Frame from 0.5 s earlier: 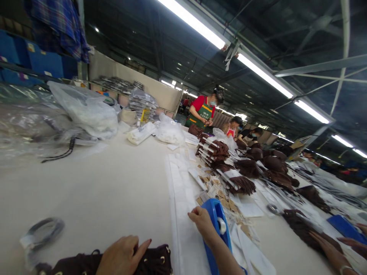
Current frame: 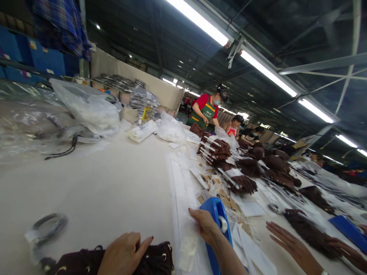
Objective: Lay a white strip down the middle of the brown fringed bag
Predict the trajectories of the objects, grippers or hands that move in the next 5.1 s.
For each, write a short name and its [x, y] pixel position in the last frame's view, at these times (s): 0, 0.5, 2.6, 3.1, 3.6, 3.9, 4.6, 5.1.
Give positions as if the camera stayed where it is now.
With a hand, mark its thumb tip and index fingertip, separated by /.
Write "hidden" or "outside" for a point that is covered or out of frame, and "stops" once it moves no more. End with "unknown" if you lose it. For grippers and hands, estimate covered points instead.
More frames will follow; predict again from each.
brown fringed bag: [118, 263] [114, 261] outside outside [121, 268] [123, 252] [122, 255] [123, 258]
long translucent white strip: [188, 233] [170, 227] [145, 197] [145, 197] [145, 197] [139, 198] [154, 190] [144, 189]
left hand: [149, 236]/[138, 254] [132, 229]/[116, 249] [161, 216]/[150, 218] [160, 219]/[147, 221] [157, 217]/[146, 225] [157, 216]/[149, 224] [154, 216]/[145, 226] [160, 220]/[152, 228]
right hand: [189, 210]/[191, 216] [162, 240]/[161, 235] unknown

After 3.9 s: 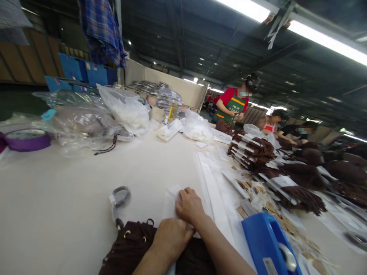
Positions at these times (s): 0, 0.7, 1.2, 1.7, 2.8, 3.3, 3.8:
brown fringed bag: [158, 256] [156, 259] [157, 261] outside stops
long translucent white strip: [171, 200] [187, 193] [175, 190] [174, 198] [174, 198] [172, 198] [169, 195]
left hand: [193, 225]/[184, 233] [189, 225]/[179, 233] [196, 231]/[187, 238] [182, 209]/[182, 219] outside outside unknown
right hand: [179, 202]/[179, 197] [191, 169]/[190, 171] [177, 163]/[176, 166] outside/[170, 248] outside/[168, 250] [175, 208]/[182, 202] [169, 203]/[173, 204]

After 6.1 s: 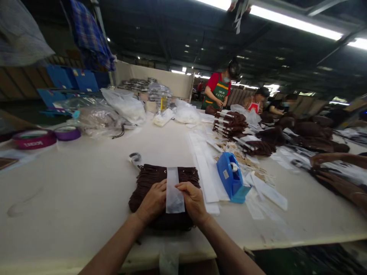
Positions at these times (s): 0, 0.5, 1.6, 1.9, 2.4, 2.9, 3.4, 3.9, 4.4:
long translucent white strip: [174, 191] [172, 197] [174, 197] [174, 198] [177, 198] [177, 188] [179, 178] stops
left hand: [170, 194]/[177, 190] [169, 194]/[176, 192] [170, 211]/[180, 200] [175, 206]/[183, 194] [177, 200]/[182, 186] [161, 200]/[176, 179] [176, 197]/[186, 189] [174, 205]/[185, 195] [172, 207]/[184, 196]
right hand: [182, 189]/[176, 191] [180, 196]/[174, 201] [182, 199]/[176, 202] [183, 201]/[176, 205] [186, 205]/[178, 209] [184, 208]/[177, 210] [183, 207]/[175, 209] [181, 212]/[176, 210] [177, 254]/[175, 239]

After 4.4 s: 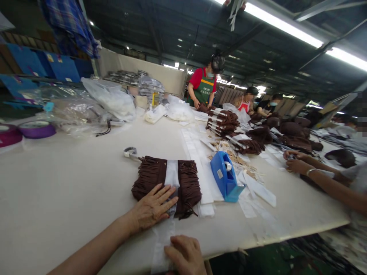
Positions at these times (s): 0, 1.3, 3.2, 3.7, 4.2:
folded white sheet: [262, 192] [262, 192] [270, 169] [188, 233] [168, 227]
right hand: [170, 267]/[168, 250] [173, 256]/[166, 250] [273, 175]/[274, 176] [206, 260]/[196, 247] [177, 225]/[173, 233]

